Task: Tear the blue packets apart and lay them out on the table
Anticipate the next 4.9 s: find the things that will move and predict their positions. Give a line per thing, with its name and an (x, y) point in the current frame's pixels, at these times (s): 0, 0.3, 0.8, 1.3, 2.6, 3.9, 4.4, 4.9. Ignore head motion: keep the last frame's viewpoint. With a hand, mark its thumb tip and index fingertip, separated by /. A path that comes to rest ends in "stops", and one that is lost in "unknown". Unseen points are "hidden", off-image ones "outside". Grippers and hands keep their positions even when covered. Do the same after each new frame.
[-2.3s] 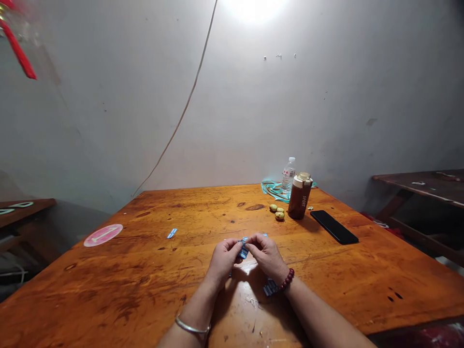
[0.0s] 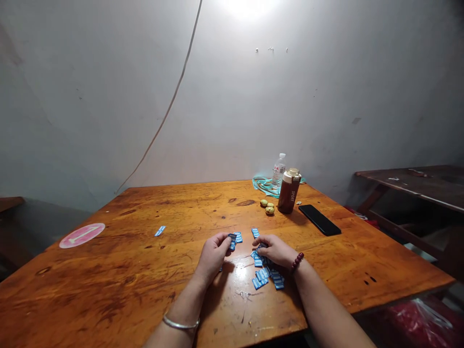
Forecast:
blue striped packet: hidden hidden hidden hidden hidden (264, 247) (257, 249) (277, 249)
right hand: (260, 252)/(255, 248) (260, 248)/(260, 248) (261, 246)/(255, 243) (260, 250)/(256, 252) (256, 256)/(254, 254) (267, 246)/(264, 243) (258, 249)/(254, 248) (280, 243)/(277, 243)

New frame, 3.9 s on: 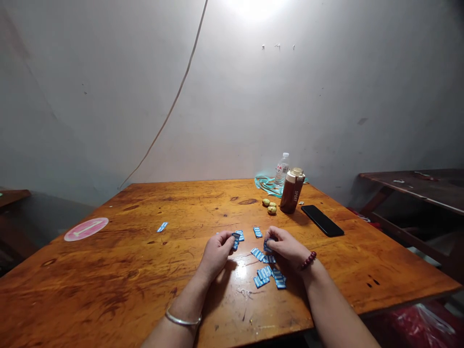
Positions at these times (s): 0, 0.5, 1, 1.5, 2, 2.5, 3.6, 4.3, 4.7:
blue striped packet: hidden hidden (257, 253) (251, 250) (244, 234) hidden hidden hidden hidden
blue striped packet: (267, 246) (259, 247) (279, 248) stops
right hand: (269, 245)/(266, 242) (260, 248)/(255, 247) (282, 243)/(279, 242) (254, 249)/(255, 248) (244, 234)/(243, 237) (240, 239)/(242, 243) (241, 240)/(241, 243) (282, 248)/(281, 247) (281, 246)/(281, 245)

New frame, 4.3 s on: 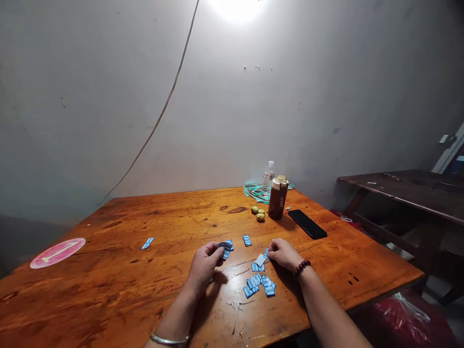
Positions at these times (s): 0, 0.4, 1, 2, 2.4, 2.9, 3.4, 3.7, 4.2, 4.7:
right hand: (271, 255)/(270, 253) (271, 253)/(270, 252) (227, 248)/(223, 251) (224, 255)/(229, 256) (225, 254)/(231, 250) (229, 246)/(231, 248) stops

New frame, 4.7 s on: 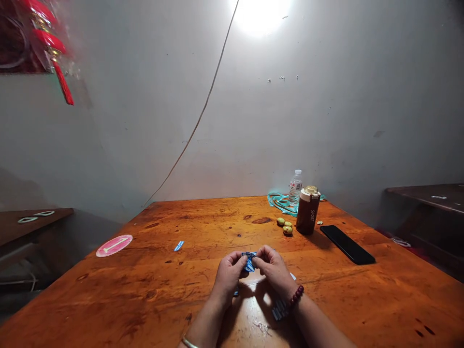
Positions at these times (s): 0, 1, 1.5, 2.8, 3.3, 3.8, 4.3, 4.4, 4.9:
left hand: (249, 255)/(251, 260) (249, 256)/(255, 262) (248, 255)/(252, 259) (246, 250)/(249, 265) (245, 250)/(251, 264) (245, 250)/(250, 262) (246, 250)/(252, 260) (248, 252)/(254, 261) (251, 254)/(259, 265)
right hand: (255, 258)/(258, 261) (254, 259)/(254, 260) (252, 260)/(252, 257) (252, 261)/(245, 248) (255, 258)/(246, 255) (253, 258)/(249, 261) (255, 253)/(254, 258) (256, 252)/(255, 257) (254, 257)/(253, 261)

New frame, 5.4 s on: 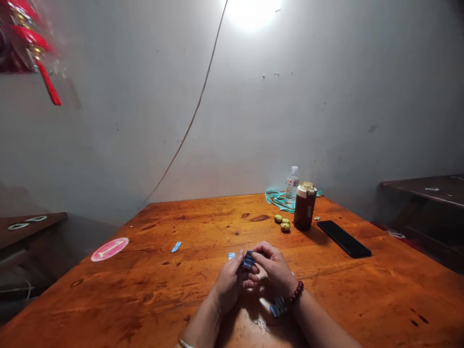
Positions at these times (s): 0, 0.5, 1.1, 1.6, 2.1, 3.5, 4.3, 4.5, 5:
stack of blue packets: (248, 261) (247, 262) (249, 263) (250, 261) (248, 263) (251, 259) (255, 283) stops
left hand: (244, 252)/(254, 262) (245, 254)/(252, 262) (247, 255)/(256, 263) (246, 254)/(256, 259) (246, 254)/(253, 259) (254, 260)/(257, 267) (228, 245)/(231, 245) (230, 246)/(233, 246) (233, 247)/(235, 248)
right hand: (253, 254)/(252, 259) (252, 254)/(252, 259) (252, 256)/(252, 259) (254, 255)/(249, 248) (253, 257)/(250, 258) (252, 254)/(254, 259) (263, 274)/(259, 277) stops

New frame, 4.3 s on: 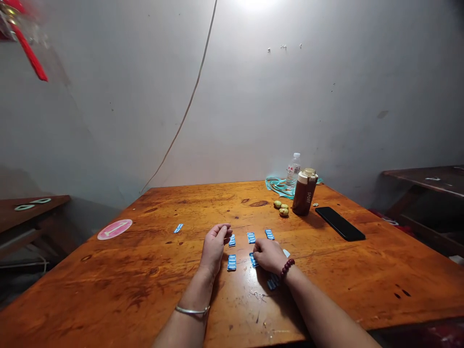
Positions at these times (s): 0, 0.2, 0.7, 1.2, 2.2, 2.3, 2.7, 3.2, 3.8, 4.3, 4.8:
blue packet with white back: hidden (286, 253) (286, 253) (283, 251) (277, 246) (272, 245) (264, 252) (247, 240) (249, 239) (250, 239) (252, 242)
blue striped packet: hidden hidden hidden hidden hidden hidden hidden (278, 263) (279, 263) (251, 238) hidden
left hand: (228, 226)/(231, 226) (230, 227)/(232, 228) (232, 228)/(235, 229) (233, 228)/(235, 229) (260, 248)/(263, 245) (261, 249)/(264, 244) (265, 248)/(267, 254) (253, 241)/(251, 238) (252, 241)/(251, 242) stops
right hand: (260, 253)/(256, 255) (261, 253)/(256, 255) (260, 253)/(255, 255) (276, 241)/(274, 244) (278, 247)/(276, 244) (274, 247)/(271, 245) (267, 248)/(258, 244) (282, 261)/(278, 253) (286, 266)/(286, 264) (252, 241)/(255, 245) (264, 248)/(263, 246)

